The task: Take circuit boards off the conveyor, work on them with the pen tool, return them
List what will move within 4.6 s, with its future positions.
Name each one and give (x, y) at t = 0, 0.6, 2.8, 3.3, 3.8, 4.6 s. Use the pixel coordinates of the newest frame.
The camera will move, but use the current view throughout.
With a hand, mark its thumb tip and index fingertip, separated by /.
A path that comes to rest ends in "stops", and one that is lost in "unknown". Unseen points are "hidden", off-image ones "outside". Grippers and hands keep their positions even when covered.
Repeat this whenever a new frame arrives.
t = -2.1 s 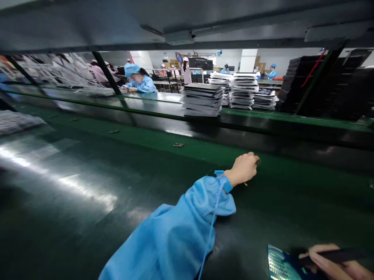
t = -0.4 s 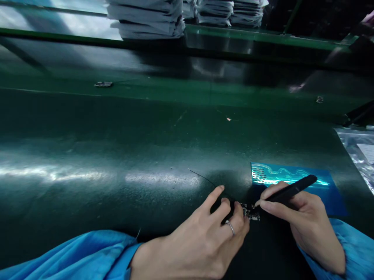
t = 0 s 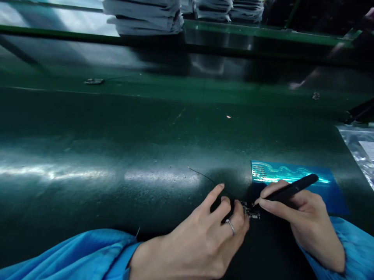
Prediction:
black pen-like tweezers: (288, 191) (287, 191) hidden hidden (339, 177) (308, 172)
small circuit board with wire: (251, 211) (251, 210) (212, 83) (188, 71) (156, 55) (156, 55)
left hand: (235, 237)/(251, 218) (236, 236)/(252, 218) (206, 105)/(203, 103) (190, 89)/(186, 82) (232, 154)/(242, 150) (256, 200)/(268, 189)

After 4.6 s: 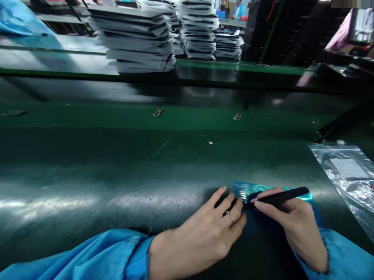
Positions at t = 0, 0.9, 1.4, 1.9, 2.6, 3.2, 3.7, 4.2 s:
black pen-like tweezers: (280, 197) (283, 188) (282, 188) (282, 188) (282, 189) (273, 226) (266, 236) (265, 237)
small circuit board with wire: (237, 117) (237, 117) (229, 118) (222, 120) (231, 150) outside (224, 273) (223, 272)
left hand: (235, 231)/(248, 216) (225, 174)/(231, 169) (226, 122)/(223, 116) (220, 121)/(218, 116) (218, 152)/(220, 155) outside/(234, 272) outside/(236, 272) outside/(237, 271)
right hand: (256, 200)/(255, 203) (265, 188)/(265, 192) (265, 188)/(264, 195) unknown

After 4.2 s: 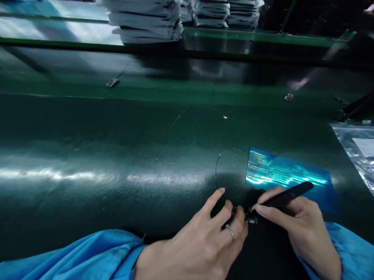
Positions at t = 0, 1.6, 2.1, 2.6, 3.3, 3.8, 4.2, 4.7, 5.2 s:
black pen-like tweezers: (282, 198) (345, 184) (341, 167) (319, 163) (295, 157) (293, 158) (292, 158) (301, 152) (298, 152)
small circuit board with wire: (248, 215) (268, 204) hidden hidden (170, 68) stops
small circuit board with wire: (289, 97) (289, 97) (289, 97) (289, 97) (289, 97) (289, 97) (289, 97) (289, 97) (250, 95)
left hand: (240, 241)/(252, 224) (249, 209)/(257, 202) (217, 104)/(217, 106) (215, 105)/(219, 103) (245, 185)/(257, 174) (247, 184)/(257, 174) (247, 182)/(257, 174) (234, 140)/(243, 136) (232, 99)/(233, 93)
right hand: (255, 204)/(257, 211) (314, 183)/(306, 186) (322, 164)/(311, 168) unknown

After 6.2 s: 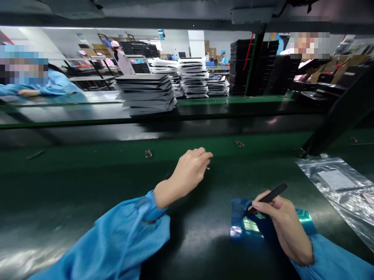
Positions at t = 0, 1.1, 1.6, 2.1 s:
black pen-like tweezers: (268, 198) (271, 240) (265, 243) (266, 243)
small circuit board with wire: hidden (218, 279) (217, 275) (215, 272)
left hand: (207, 163)/(211, 162) outside outside outside
right hand: (253, 199)/(255, 205) (249, 250)/(253, 253) (242, 254)/(246, 259) (242, 256)/(244, 262)

